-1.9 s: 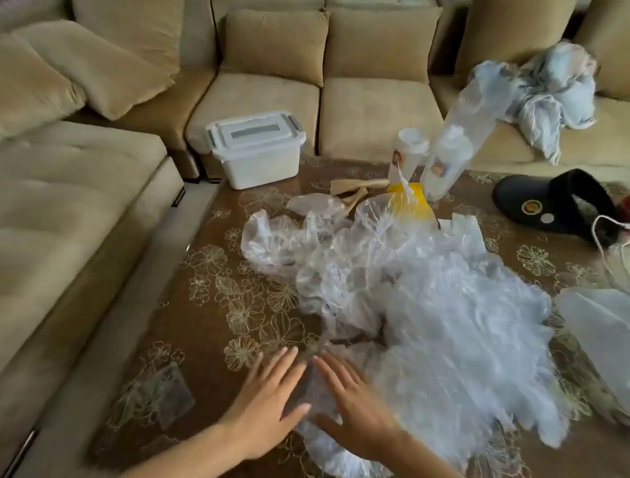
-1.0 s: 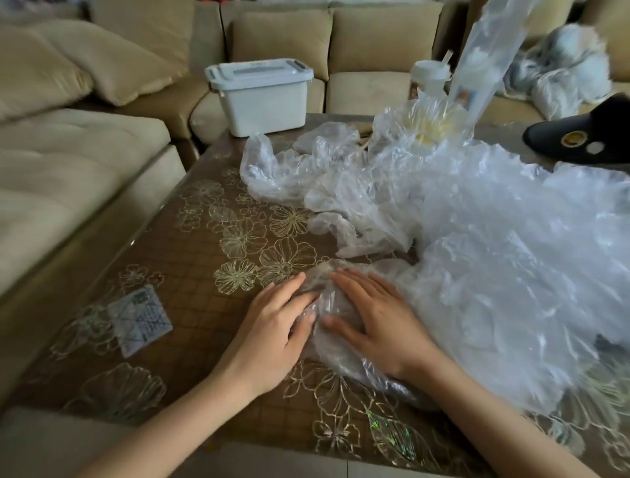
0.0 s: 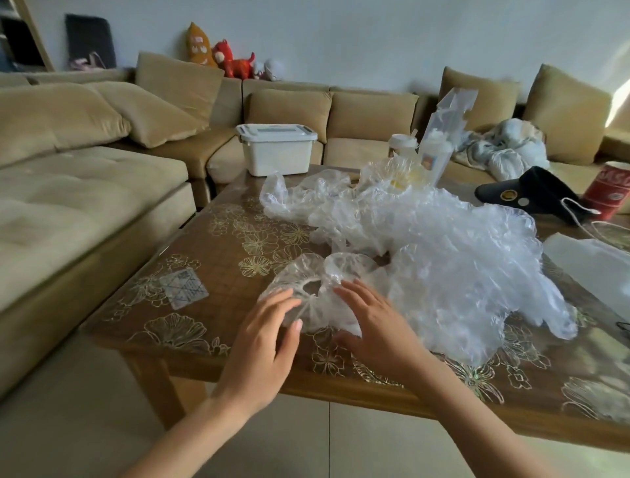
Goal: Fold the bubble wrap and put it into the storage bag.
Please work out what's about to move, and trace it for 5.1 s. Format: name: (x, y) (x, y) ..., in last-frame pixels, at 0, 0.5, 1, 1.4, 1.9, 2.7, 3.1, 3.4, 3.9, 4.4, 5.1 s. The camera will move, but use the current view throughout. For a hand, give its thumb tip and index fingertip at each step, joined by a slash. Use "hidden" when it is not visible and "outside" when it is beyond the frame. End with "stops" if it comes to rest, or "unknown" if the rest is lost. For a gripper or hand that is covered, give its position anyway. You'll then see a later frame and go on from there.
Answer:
clear plastic elastic cap: (300, 289) (293, 293) (254, 302) (228, 325) (219, 325) (217, 309) (228, 305) (228, 306) (229, 299) (244, 352) (252, 370)
clear plastic elastic cap: (352, 284) (329, 277) (334, 284) (343, 273) (334, 281) stops
left hand: (302, 319)/(303, 294) (267, 274)/(282, 265) (207, 282)/(207, 279) (177, 293)/(157, 283) (197, 320)/(190, 277) (169, 334)/(183, 320) (176, 301)/(177, 320) (188, 289)/(180, 303) (193, 273)/(181, 295) (203, 276)/(207, 310) (242, 316)/(251, 316)
right hand: (330, 326)/(331, 276) (337, 249)/(316, 237) (301, 283)/(292, 298) (323, 286)/(327, 272) (232, 338)/(240, 293) (236, 319)/(233, 330) (260, 295)/(274, 313) (256, 281)/(272, 303) (269, 282)/(279, 278) (220, 327)/(225, 326) (245, 320)/(244, 321)

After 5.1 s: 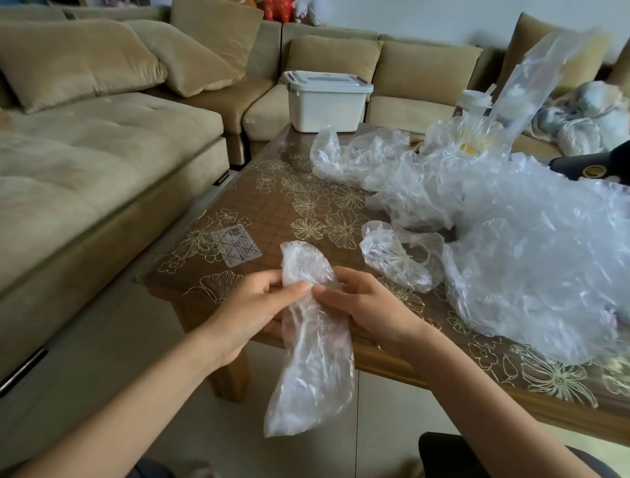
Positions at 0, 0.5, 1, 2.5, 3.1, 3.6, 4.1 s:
clear plastic elastic cap: (313, 340) (312, 327) (305, 331) (312, 279) (358, 287) (472, 269) outside
left hand: (311, 284)/(315, 283) (290, 269)/(315, 289) (318, 315)/(316, 297) (309, 286)/(314, 266) (338, 284)/(362, 274) (453, 265)/(457, 252) outside
right hand: (311, 288)/(306, 288) (330, 278)/(311, 279) (339, 279)/(313, 263) (317, 303)/(330, 252) (364, 291)/(374, 294) (521, 274)/(505, 260) outside

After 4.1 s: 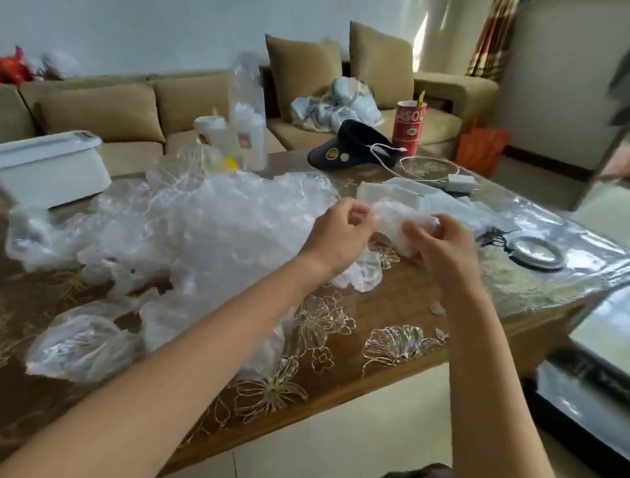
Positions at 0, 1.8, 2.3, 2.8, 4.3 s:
clear plastic elastic cap: (402, 223) outside hidden hidden hidden
clear plastic elastic cap: (87, 342) (87, 342) (87, 342) (87, 342) (80, 371)
white drawstring storage bag: (443, 207) outside outside outside outside
left hand: (374, 210)/(371, 207) outside outside outside (42, 441)/(61, 401)
right hand: (403, 224)/(407, 225) outside unknown

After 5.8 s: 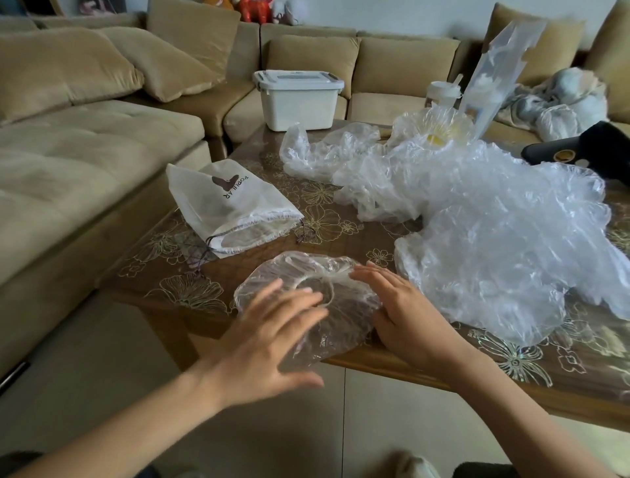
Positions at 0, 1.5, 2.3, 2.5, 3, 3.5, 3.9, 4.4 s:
clear plastic elastic cap: (310, 304) (313, 291) (313, 271) (310, 270) (308, 273) (304, 269) (315, 332) (306, 312)
left hand: (329, 369)/(325, 303) (271, 287)/(282, 286) (272, 257)/(254, 264) (289, 261)/(288, 236) (296, 270)/(276, 248) (293, 282)/(293, 232) (297, 285)/(307, 235) (296, 272)/(305, 267)
right hand: (373, 300)/(346, 268) (353, 316)/(349, 302) (364, 250)/(364, 240) (331, 247)/(318, 230) (318, 275)/(334, 243) (324, 250)/(329, 217) (290, 325)/(279, 312) (291, 279)/(293, 274)

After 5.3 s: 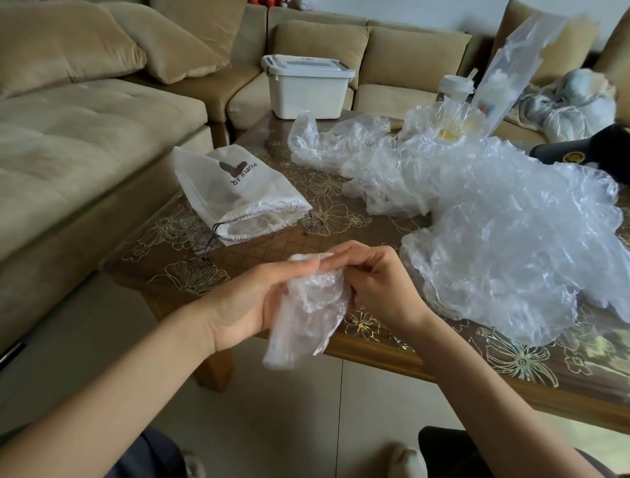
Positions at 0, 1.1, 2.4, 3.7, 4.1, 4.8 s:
clear plastic elastic cap: (308, 309) (329, 298) (303, 277) (279, 256) hidden hidden
white drawstring storage bag: (240, 192) (240, 192) (240, 192) (249, 207) (244, 210) (248, 202)
left hand: (322, 260)/(352, 265) (329, 321)/(348, 274) (261, 266)/(286, 281) (247, 255)/(277, 212) (273, 267)/(266, 237) (352, 257)/(358, 260)
right hand: (343, 273)/(311, 260) (310, 308)/(346, 327) (293, 279)/(292, 265) (265, 245)/(263, 240) (313, 250)/(299, 240) (441, 256)/(440, 256)

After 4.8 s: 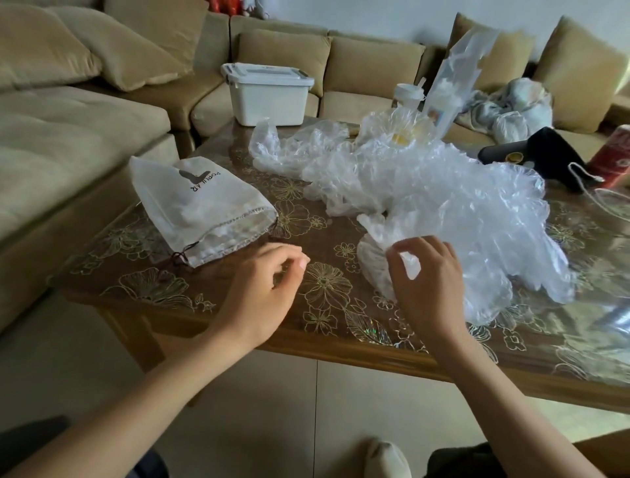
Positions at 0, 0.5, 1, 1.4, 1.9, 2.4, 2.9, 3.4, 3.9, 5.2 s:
clear plastic elastic cap: (399, 251) (318, 275) (307, 276) (303, 271) (306, 257) (289, 280) (287, 275) (288, 271) (281, 273) (242, 293)
clump of clear plastic caps: (455, 268) (384, 250) (438, 254) stops
left hand: (306, 256)/(313, 258) (283, 251)/(300, 253) (257, 253)/(260, 251) (284, 312)/(298, 296) (238, 237)/(246, 243) (309, 317)/(297, 254) (259, 295)/(282, 270) (241, 258)/(246, 278) (251, 265)/(234, 274) (226, 233)/(238, 229)
right hand: (390, 251)/(390, 251) (313, 279)/(306, 258) (397, 249)/(398, 235) (318, 340)/(315, 259) (355, 235)/(358, 240) (311, 298)/(310, 254) (301, 339)/(303, 269) (335, 261)/(350, 281) (331, 254)/(333, 248) (286, 406)/(274, 392)

